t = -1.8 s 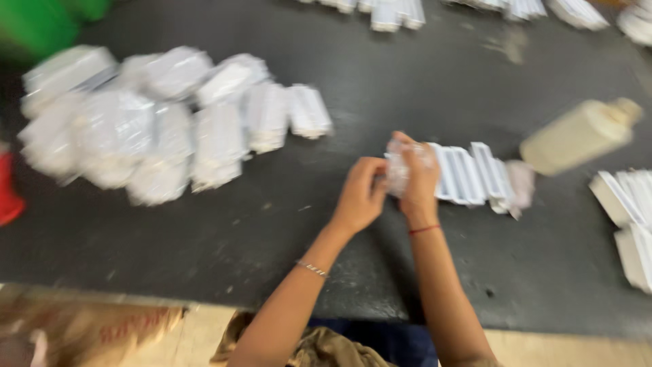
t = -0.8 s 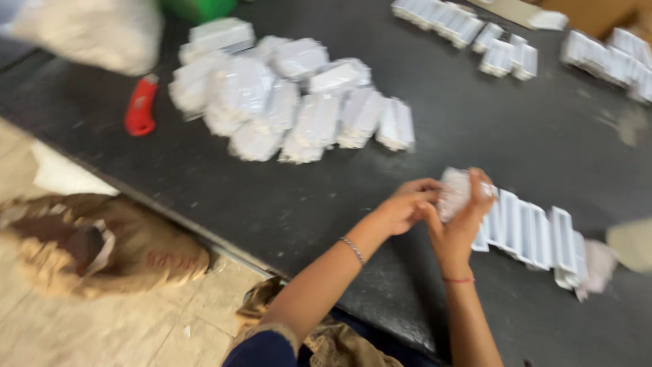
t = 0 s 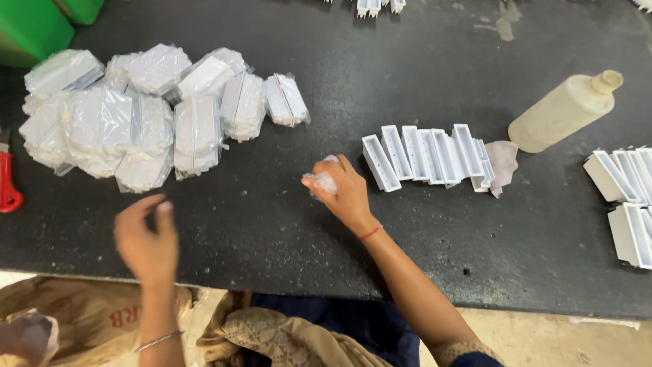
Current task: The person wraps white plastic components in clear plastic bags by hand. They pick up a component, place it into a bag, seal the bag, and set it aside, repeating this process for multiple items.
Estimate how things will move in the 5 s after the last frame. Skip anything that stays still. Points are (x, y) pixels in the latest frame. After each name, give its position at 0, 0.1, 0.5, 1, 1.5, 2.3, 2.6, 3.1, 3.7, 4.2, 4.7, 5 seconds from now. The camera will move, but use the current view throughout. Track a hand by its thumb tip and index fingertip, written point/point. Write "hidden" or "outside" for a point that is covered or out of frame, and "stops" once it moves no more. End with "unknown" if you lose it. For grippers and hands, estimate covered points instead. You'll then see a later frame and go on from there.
crumpled clear plastic bag: (323, 180) (316, 180) (307, 182) (316, 165) (327, 162) (323, 176) (332, 171) (326, 164) (331, 165) (336, 171) (337, 180) (337, 187)
left hand: (174, 201)/(166, 196) (159, 221)/(143, 217) (173, 220)/(156, 217) (171, 216)/(159, 214) (180, 214)/(169, 211) (194, 211)/(174, 203) (195, 214)/(177, 205) (184, 223)/(174, 219) (177, 226)/(170, 221) (184, 227)/(173, 221) (201, 233)/(195, 232) (217, 251)/(215, 244)
right hand: (306, 183)/(319, 170) (299, 191)/(311, 172) (295, 203)/(302, 172) (315, 183)/(317, 160) (328, 180)/(331, 160) (329, 189)/(318, 172) (335, 184)/(328, 166) (314, 174)/(311, 160) (319, 172)/(320, 162) (324, 176)/(327, 165) unknown

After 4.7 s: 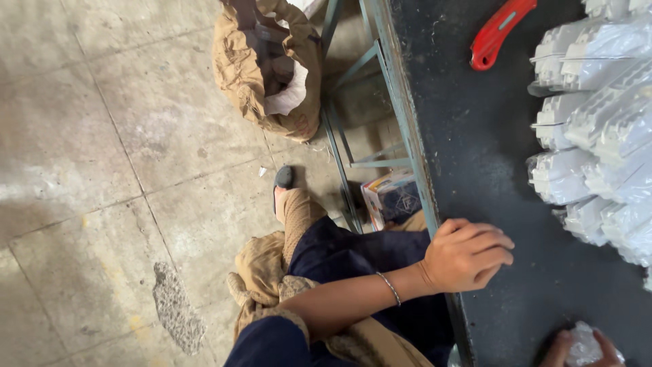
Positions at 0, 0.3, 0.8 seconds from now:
crumpled clear plastic bag: (577, 335) (578, 349) (580, 347)
left hand: (497, 257)/(504, 259) (484, 281)/(493, 280) (467, 284)/(477, 280)

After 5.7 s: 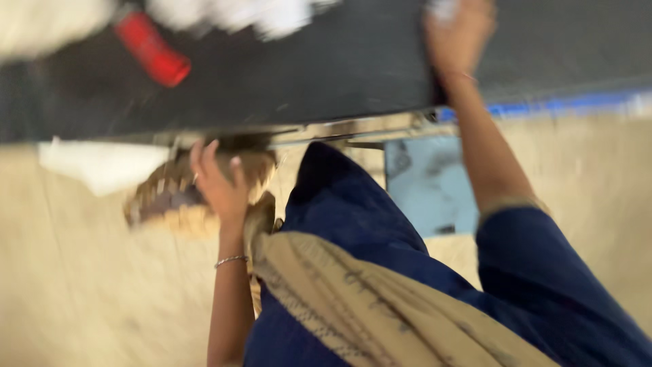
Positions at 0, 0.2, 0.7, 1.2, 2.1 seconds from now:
crumpled clear plastic bag: hidden outside (215, 125) (143, 261) (42, 280)
left hand: (232, 160)/(213, 146) (213, 231)/(189, 225) (219, 280)/(204, 282) (233, 355)/(240, 352) outside

